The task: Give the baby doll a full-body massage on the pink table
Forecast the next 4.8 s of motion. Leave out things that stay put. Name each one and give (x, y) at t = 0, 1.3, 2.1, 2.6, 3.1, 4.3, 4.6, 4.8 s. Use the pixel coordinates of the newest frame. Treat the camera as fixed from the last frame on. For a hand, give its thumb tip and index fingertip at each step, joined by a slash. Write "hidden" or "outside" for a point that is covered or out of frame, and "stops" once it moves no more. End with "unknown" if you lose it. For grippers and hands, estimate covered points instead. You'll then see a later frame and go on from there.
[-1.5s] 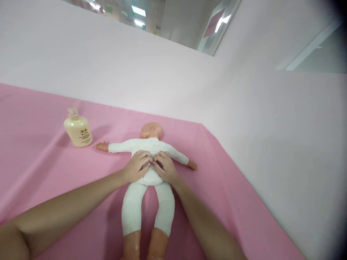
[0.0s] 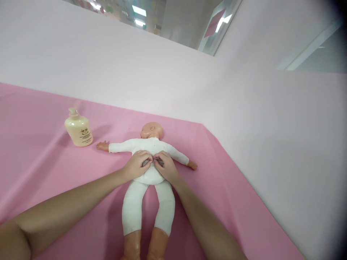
left hand: (150, 160)/(152, 163) (148, 159)/(152, 161) (149, 157)/(153, 152) (148, 157)/(152, 150) (147, 157)/(151, 151) (150, 166)/(151, 170) (150, 165)/(152, 167) (150, 165)/(152, 167)
right hand: (156, 160)/(153, 160) (157, 160)/(153, 158) (156, 159)/(151, 157) (156, 158)/(153, 150) (157, 158)/(154, 152) (155, 164)/(160, 169) (156, 162)/(159, 167) (156, 161)/(158, 165)

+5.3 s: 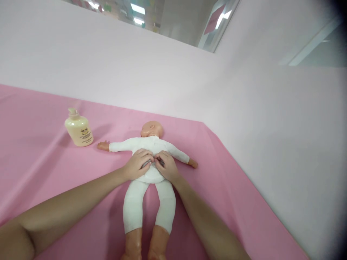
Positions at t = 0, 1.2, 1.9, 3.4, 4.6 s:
left hand: (150, 163)/(153, 163) (149, 162)/(153, 163) (149, 160)/(153, 159) (149, 158)/(153, 153) (148, 158)/(152, 152)
right hand: (156, 160)/(155, 162) (158, 159)/(155, 158) (157, 158)/(154, 159) (157, 158)/(153, 155) (156, 159)/(153, 149)

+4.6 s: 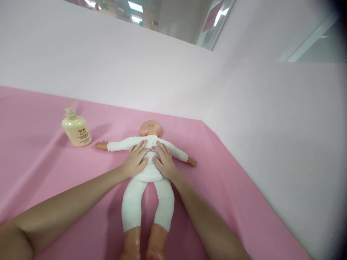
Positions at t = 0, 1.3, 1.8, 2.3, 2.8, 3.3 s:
baby doll with white cloth body: (150, 164) (150, 163) (150, 163) (152, 162) (161, 164) (167, 206)
left hand: (147, 157)/(151, 151) (144, 153)/(136, 149) (143, 156)/(129, 151) (148, 157)/(141, 149) (156, 163)/(152, 152) (163, 211)/(170, 187)
right hand: (154, 158)/(152, 148) (164, 151)/(164, 157) (160, 151)/(166, 142) (162, 150)/(167, 139) (178, 144)/(186, 132) (183, 155)/(177, 137)

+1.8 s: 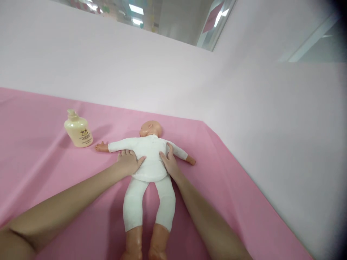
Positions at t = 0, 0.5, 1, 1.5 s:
baby doll with white cloth body: (151, 164) (153, 162) (162, 164) (167, 205)
left hand: (144, 156)/(130, 152) (149, 158)/(142, 150) (157, 163)/(153, 153) (164, 212)/(171, 187)
right hand: (161, 151)/(166, 143) (163, 151)/(168, 140) (179, 145)/(186, 133) (184, 155)/(177, 138)

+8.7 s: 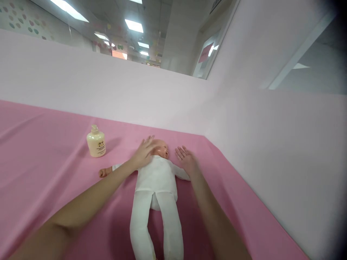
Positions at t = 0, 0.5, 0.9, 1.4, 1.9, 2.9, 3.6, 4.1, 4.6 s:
left hand: (148, 151)/(158, 145) (165, 155)/(159, 141) (154, 149)/(154, 142) (156, 150)/(156, 141) stops

